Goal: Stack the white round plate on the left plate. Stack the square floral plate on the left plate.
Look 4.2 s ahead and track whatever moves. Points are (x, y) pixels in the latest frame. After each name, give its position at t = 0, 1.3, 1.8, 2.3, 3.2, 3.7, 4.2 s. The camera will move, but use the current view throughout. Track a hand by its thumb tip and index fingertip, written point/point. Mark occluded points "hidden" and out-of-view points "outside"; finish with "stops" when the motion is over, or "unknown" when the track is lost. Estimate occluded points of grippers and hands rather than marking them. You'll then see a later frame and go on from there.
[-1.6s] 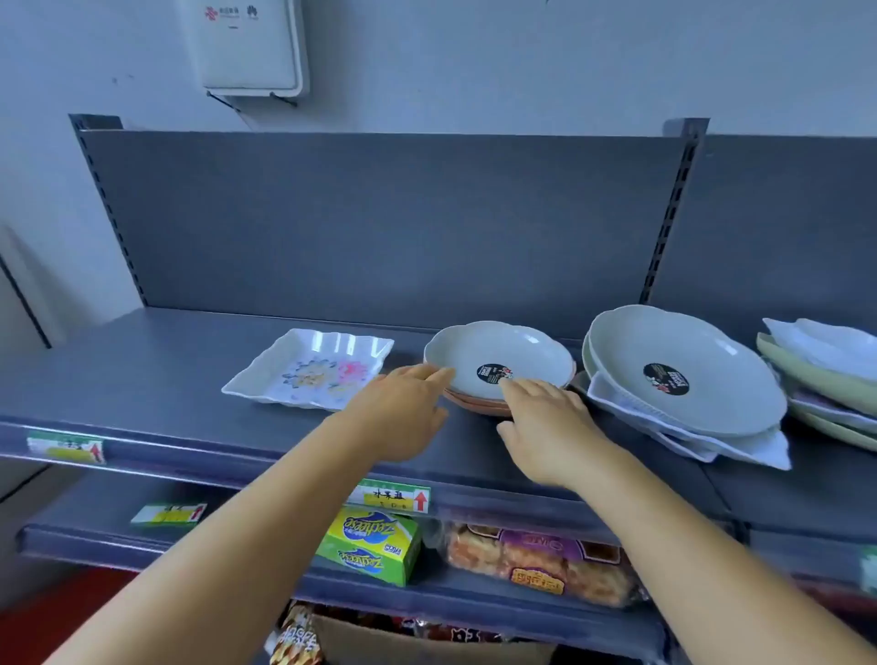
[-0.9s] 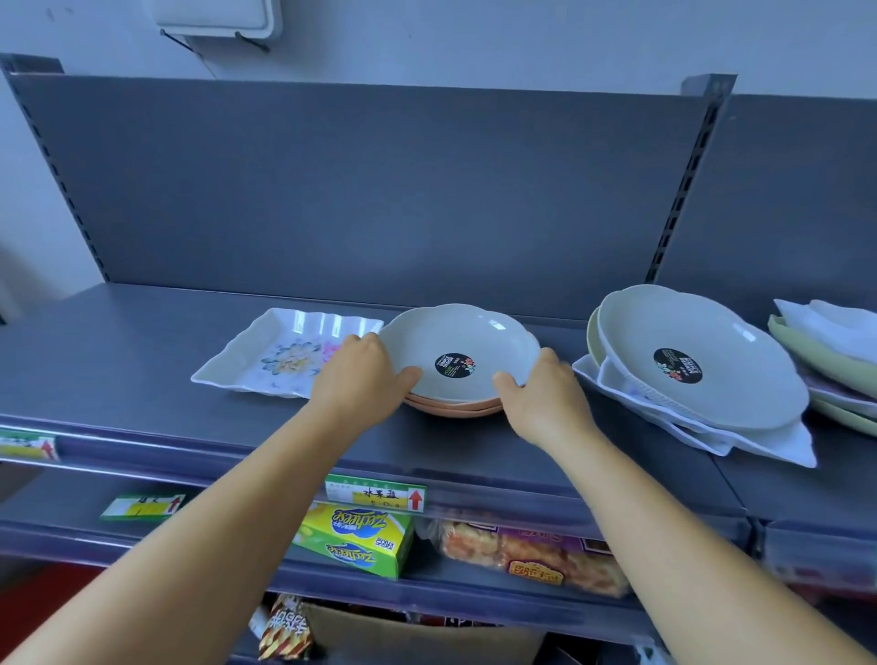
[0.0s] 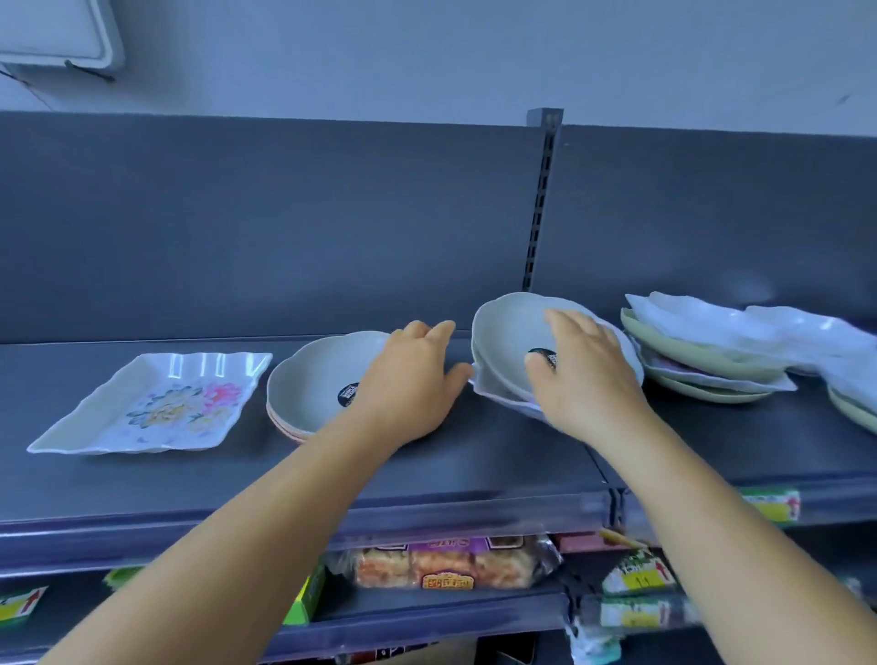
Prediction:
grey-white round plate with sticker: (541, 344) (389, 337) (345, 385) (342, 377) stops
square floral plate: (503, 394) (503, 394) (503, 394) (503, 394) (559, 375) (546, 343) (483, 326)
left hand: (467, 355)/(449, 320) (290, 363)/(290, 365) (263, 385)/(253, 406) (279, 384)/(262, 398) (497, 370)/(474, 380) (462, 337)/(459, 348) (404, 318)/(411, 340)
right hand: (538, 342)/(547, 310) (460, 351)/(467, 338) (414, 375)/(430, 379) (394, 379)/(421, 366) (620, 396)/(630, 400) (630, 366)/(626, 380) (601, 382)/(603, 365)

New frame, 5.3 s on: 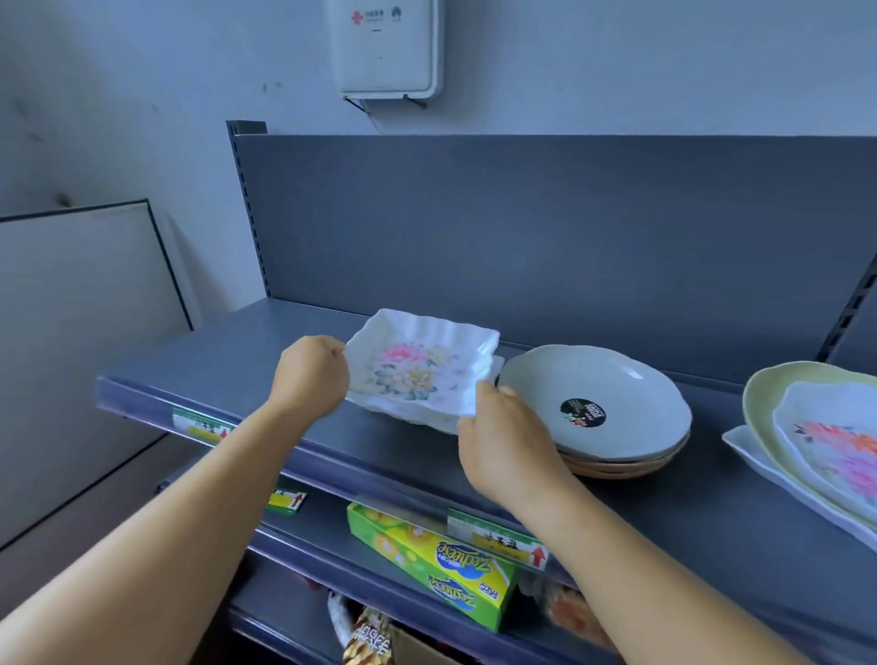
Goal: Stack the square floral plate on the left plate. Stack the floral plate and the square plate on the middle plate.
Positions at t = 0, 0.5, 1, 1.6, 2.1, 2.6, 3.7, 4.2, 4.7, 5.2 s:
square floral plate: (418, 363) (420, 379) stops
scalloped round floral plate: (839, 446) (839, 446) (839, 446) (839, 446) (839, 446) (868, 455) (808, 424) (734, 383) (535, 343) (517, 361)
green round plate with sticker: (774, 404) (774, 404) (774, 404) (774, 404) (774, 404) (774, 404) (829, 451) (816, 390) (638, 366) (607, 403)
left hand: (318, 365)/(331, 371) (332, 379)/(333, 385) (435, 385)/(430, 367) (744, 451)/(703, 431) (873, 471)/(816, 450) (805, 452)/(777, 426) (715, 414)/(754, 422) (643, 393)/(668, 402) (440, 362)/(458, 373) (428, 372)/(446, 386)
right hand: (475, 410)/(473, 408) (440, 453)/(454, 425) (467, 440)/(480, 385) (788, 508)/(789, 445) outside outside outside outside (749, 403)/(719, 405) (673, 416)/(676, 435)

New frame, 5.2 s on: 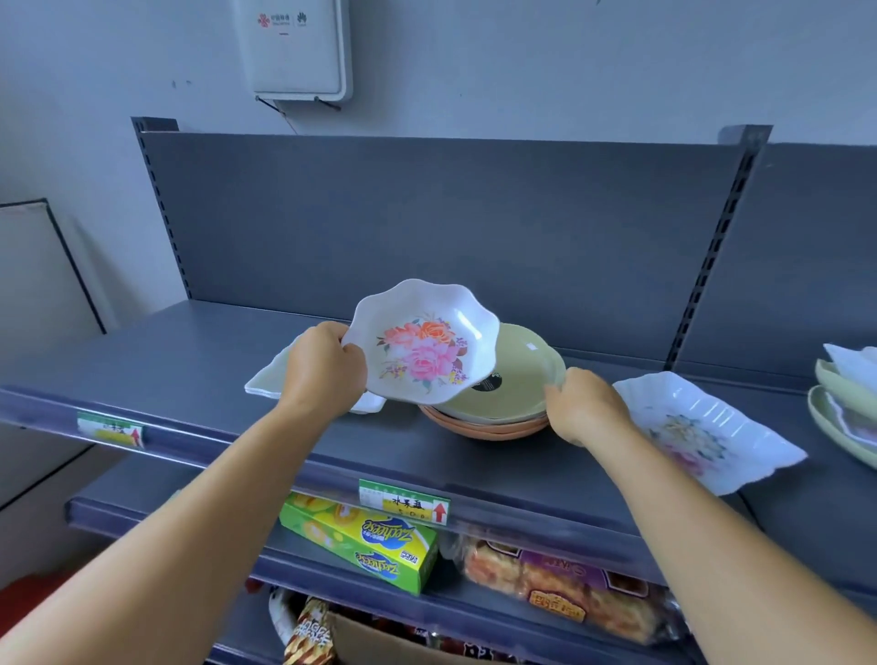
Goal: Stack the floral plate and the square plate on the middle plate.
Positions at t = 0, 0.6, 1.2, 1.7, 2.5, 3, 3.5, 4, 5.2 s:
scalloped round floral plate: (421, 341) (519, 358) (575, 373) (636, 418) (670, 441) stops
green round plate with sticker: (504, 376) (484, 372) stops
square floral plate: (696, 435) (691, 434) (712, 447) (830, 355) (688, 373) (416, 340) (306, 360) (304, 368) (437, 380)
left hand: (336, 355)/(352, 367) (435, 361)/(446, 371) (489, 371)/(501, 381) (560, 399)/(574, 415) (548, 348)/(542, 379) (308, 350)/(335, 345) (221, 376)/(245, 375) (226, 382)/(231, 390) (779, 419)/(746, 383)
right hand: (557, 382)/(561, 398) (706, 467)/(760, 461) (777, 487)/(793, 472) outside (763, 387)/(762, 390) (480, 376)/(486, 354) (372, 398)/(372, 395) (347, 425)/(371, 399) (827, 459)/(842, 388)

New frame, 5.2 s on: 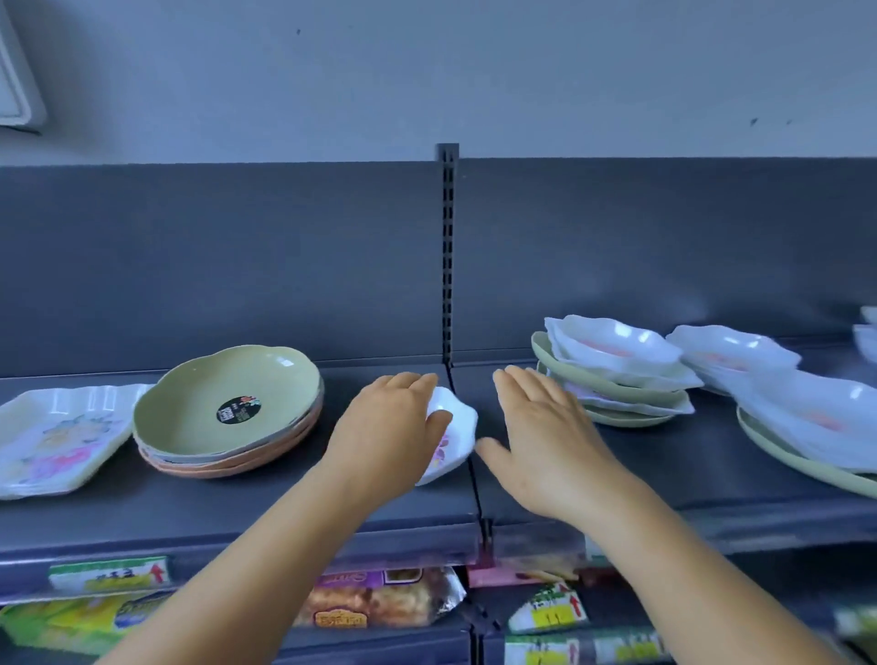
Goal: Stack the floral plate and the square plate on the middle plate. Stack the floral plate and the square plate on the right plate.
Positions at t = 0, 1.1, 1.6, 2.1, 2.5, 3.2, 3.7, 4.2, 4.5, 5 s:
scalloped round floral plate: (618, 343) (631, 339) (629, 331) (769, 325) outside outside (850, 360) (663, 350) (503, 369) (410, 421)
white scalloped floral dish: (819, 410) (819, 410) (819, 410) (819, 410) (819, 410) (876, 458) (849, 423) (665, 415) (509, 432) (416, 474)
left hand: (446, 396)/(436, 368) (600, 328)/(567, 332) (591, 331)/(572, 326) (701, 335)/(687, 345) (805, 386)/(788, 393) (806, 408)/(809, 412) (769, 375)/(767, 386) (582, 376)/(594, 386) (423, 400)/(434, 404) (342, 444)/(342, 451)
right hand: (477, 422)/(493, 359) (676, 350)/(691, 372) (678, 356)/(688, 369) (845, 358)/(852, 351) outside outside outside (729, 363)/(744, 383) (563, 377)/(580, 389) (471, 420)/(483, 429)

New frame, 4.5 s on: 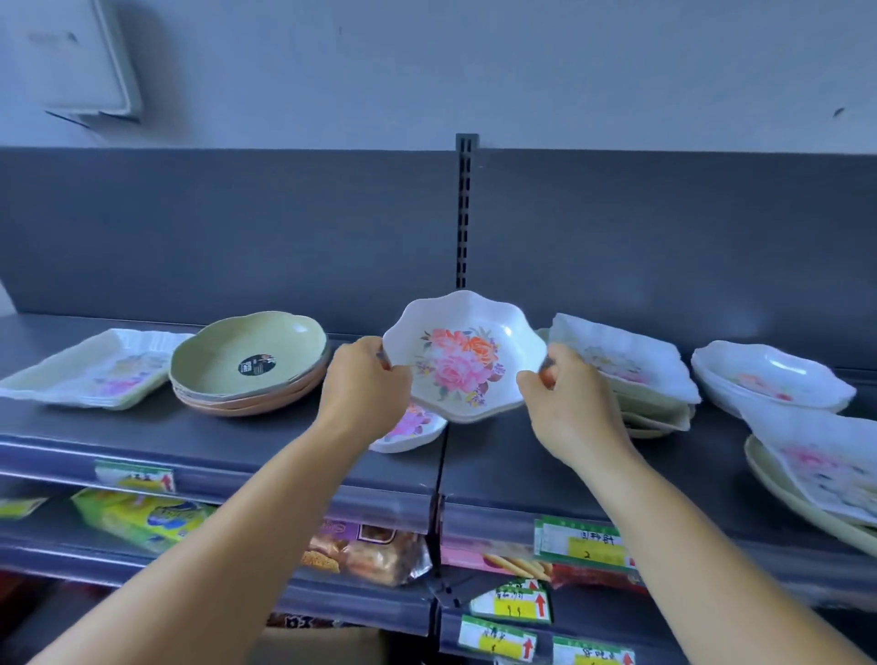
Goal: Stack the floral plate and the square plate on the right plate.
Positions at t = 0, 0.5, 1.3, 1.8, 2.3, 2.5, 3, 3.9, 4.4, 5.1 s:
scalloped round floral plate: (463, 354) (387, 394) stops
white scalloped floral dish: (466, 415) (383, 442) hidden hidden hidden hidden hidden hidden hidden hidden
square floral plate: (621, 361) (621, 361) (621, 361) (617, 354) (617, 349) (599, 329) (547, 334) (404, 323) (257, 328) (173, 336)
green round plate with sticker: (641, 399) (641, 399) (641, 399) (641, 399) (641, 399) (641, 399) (615, 373) (484, 321) (328, 325) (266, 354)
left hand: (384, 372)/(392, 377) (322, 405)/(320, 410) (470, 367)/(471, 346) (568, 337)/(541, 350) (537, 344)/(536, 333) (518, 324)/(521, 322) (468, 329)/(476, 331) (308, 330)/(321, 331) (111, 331)/(129, 334) outside/(14, 349)
right hand: (525, 369)/(539, 383) (443, 401)/(452, 412) (518, 384)/(535, 373) (683, 389)/(696, 414) (699, 379)/(709, 402) (700, 376)/(672, 377) (659, 392)/(681, 406) (534, 331)/(519, 336) (363, 322)/(355, 333) (240, 357)/(262, 348)

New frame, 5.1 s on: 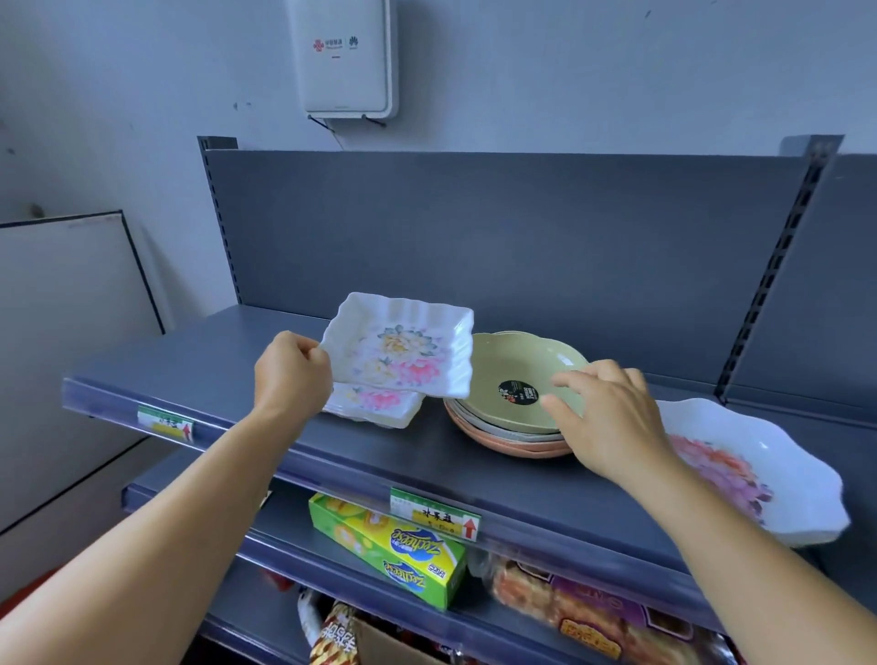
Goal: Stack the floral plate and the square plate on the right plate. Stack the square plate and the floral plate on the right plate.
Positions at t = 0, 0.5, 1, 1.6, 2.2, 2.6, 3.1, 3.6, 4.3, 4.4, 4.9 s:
square floral plate: (399, 346) (370, 367) (379, 377) stops
square plate with pink roses: outside outside outside outside outside outside outside outside outside outside (749, 383)
green round plate with sticker: outside outside outside outside outside outside outside outside outside outside (765, 376)
left hand: (301, 361)/(319, 357) (268, 383)/(278, 376) (304, 362)/(304, 372) (604, 428)/(595, 389) outside outside outside (876, 425)/outside (793, 410)/(838, 433) (763, 406)/(799, 437) (538, 371)/(544, 383)
right hand: (547, 392)/(552, 381) (538, 417)/(544, 442) (528, 413)/(524, 434) (649, 468)/(669, 464) outside outside outside outside outside outside outside/(861, 431)

